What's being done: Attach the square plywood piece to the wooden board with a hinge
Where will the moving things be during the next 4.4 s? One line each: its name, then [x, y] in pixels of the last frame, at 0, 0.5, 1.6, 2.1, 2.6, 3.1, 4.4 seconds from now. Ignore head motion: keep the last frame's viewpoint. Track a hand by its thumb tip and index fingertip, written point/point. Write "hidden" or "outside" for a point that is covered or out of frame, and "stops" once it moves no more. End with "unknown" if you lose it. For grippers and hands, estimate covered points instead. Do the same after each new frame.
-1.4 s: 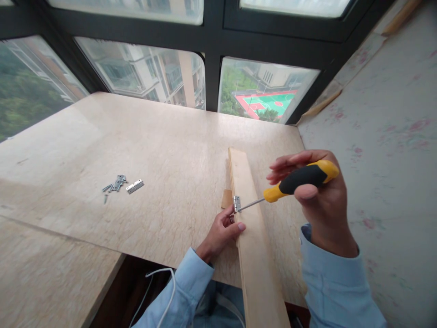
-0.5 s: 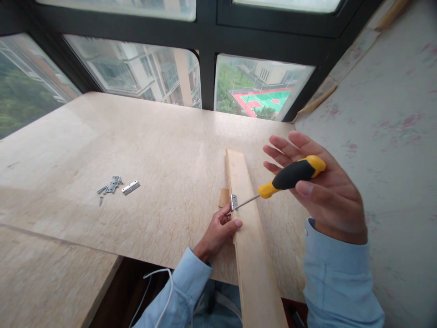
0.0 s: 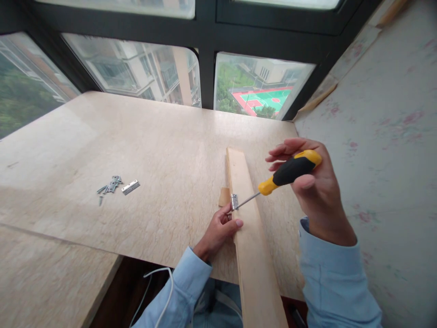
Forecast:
yellow and black screwdriver: [280, 177] [280, 183] [285, 195] [289, 197] [286, 189] [284, 194] [279, 186]
right hand: [294, 179]/[290, 145] [277, 197]/[287, 163] [295, 210]/[287, 161] [281, 208]/[289, 178] [268, 195]/[293, 175] [288, 206]/[288, 159] [264, 192]/[296, 171]

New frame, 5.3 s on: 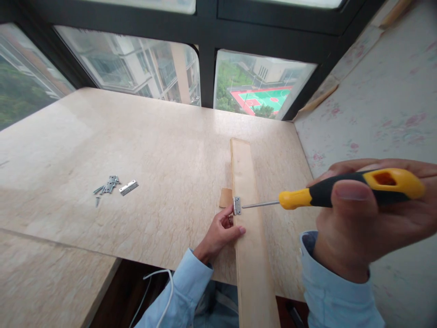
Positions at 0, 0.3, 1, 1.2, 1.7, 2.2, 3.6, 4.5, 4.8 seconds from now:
yellow and black screwdriver: [328, 193] [328, 189] [294, 197] [289, 203] [272, 208] [266, 205] hidden hidden hidden
long wooden board: [251, 235] [249, 235] [248, 235] [248, 236] [245, 241] [247, 243] [263, 246] [258, 248] [258, 249]
small metal hinge: [237, 206] [236, 204] [234, 205] [234, 205] [231, 204] [233, 206] [249, 219] [246, 215] [245, 214]
left hand: [246, 231]/[246, 206] [245, 229]/[245, 205] [242, 228]/[245, 207] [242, 228]/[245, 207] [237, 227]/[241, 206] [239, 230]/[244, 207] [251, 232]/[253, 220] [248, 222]/[246, 224] [246, 220]/[245, 222]
right hand: [336, 177]/[358, 174] [373, 158]/[348, 162] [304, 163]/[288, 163] [290, 184]/[285, 176] [263, 190]/[268, 184] [259, 191]/[263, 190] [264, 219]/[260, 210] [261, 215]/[261, 209] [259, 213]/[259, 207]

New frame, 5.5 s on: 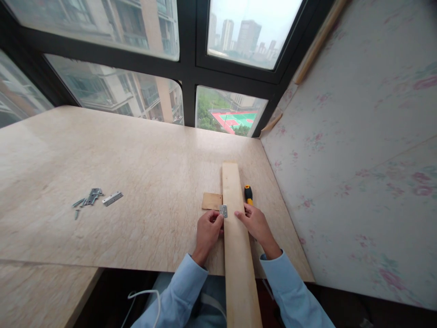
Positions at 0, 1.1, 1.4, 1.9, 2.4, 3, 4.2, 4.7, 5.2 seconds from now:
square plywood piece: [212, 201] [212, 201] [212, 201] [212, 201] [212, 201] [213, 201] [214, 211] stops
left hand: [225, 215]/[225, 218] [226, 215]/[226, 220] [225, 215]/[226, 219] [224, 218]/[227, 217] [217, 220]/[224, 215] [213, 211]/[214, 189] [219, 221]/[217, 200] stops
right hand: [236, 212]/[234, 208] [238, 215]/[238, 217] [238, 216]/[238, 218] [230, 217]/[226, 202] [224, 218]/[222, 207] [222, 219]/[222, 206] [222, 220]/[222, 204] [225, 207]/[222, 200] [222, 210]/[221, 206]

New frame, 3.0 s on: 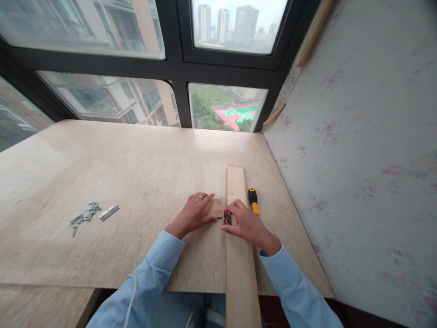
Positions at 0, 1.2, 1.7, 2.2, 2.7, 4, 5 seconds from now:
square plywood piece: [214, 208] [214, 220] stops
left hand: [214, 218]/[214, 195] [219, 231]/[217, 208] [218, 232]/[216, 208] [218, 233]/[216, 209] [219, 233]/[215, 210] [101, 214]/[104, 209] [72, 232]/[69, 236]
right hand: [223, 229]/[223, 213] [224, 230]/[222, 212] [226, 215]/[223, 207] [223, 218]/[222, 212] [223, 215]/[224, 215] [219, 218]/[226, 219] [218, 218]/[226, 219]

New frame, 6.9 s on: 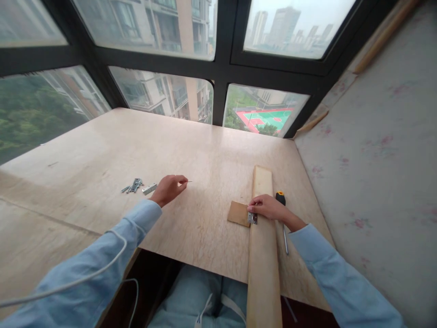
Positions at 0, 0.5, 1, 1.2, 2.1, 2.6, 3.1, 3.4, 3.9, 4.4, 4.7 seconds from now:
small silver screw: [189, 181] [246, 202] [253, 205] [253, 205] [254, 207] [253, 206] [252, 207] stops
left hand: [186, 183]/[187, 185] [239, 200]/[243, 203] [251, 207]/[255, 209] [251, 207]/[254, 209] [251, 210]/[257, 213] [251, 212]/[257, 210] [235, 200]/[230, 193] [240, 205]/[234, 198] [243, 208]/[241, 204] stops
right hand: [249, 209]/[251, 214] [251, 205]/[255, 212] [252, 206]/[256, 211] [253, 207]/[259, 210] [256, 208]/[257, 211] [254, 208]/[255, 211] [251, 206]/[256, 211] [250, 206]/[256, 211] [251, 206]/[253, 213] [253, 207]/[249, 208] [254, 210]/[249, 212]

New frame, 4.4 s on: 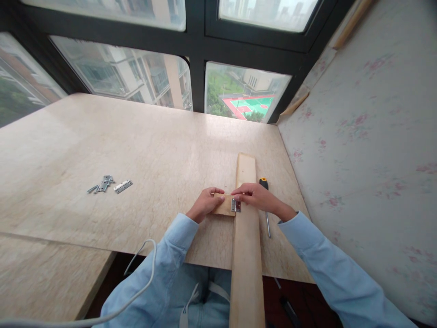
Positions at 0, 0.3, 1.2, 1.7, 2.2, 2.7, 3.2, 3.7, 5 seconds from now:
yellow and black screwdriver: [265, 198] [265, 198] [265, 198] [265, 198] [265, 198] [265, 198] [265, 200] [290, 180] [256, 181]
right hand: [235, 196]/[231, 197] [236, 198]/[231, 201] [232, 199]/[239, 201] [256, 192]/[258, 195] [268, 200]/[276, 196] [265, 194]/[273, 186] [260, 190]/[266, 188] [286, 175]/[288, 168] [252, 186]/[257, 169]

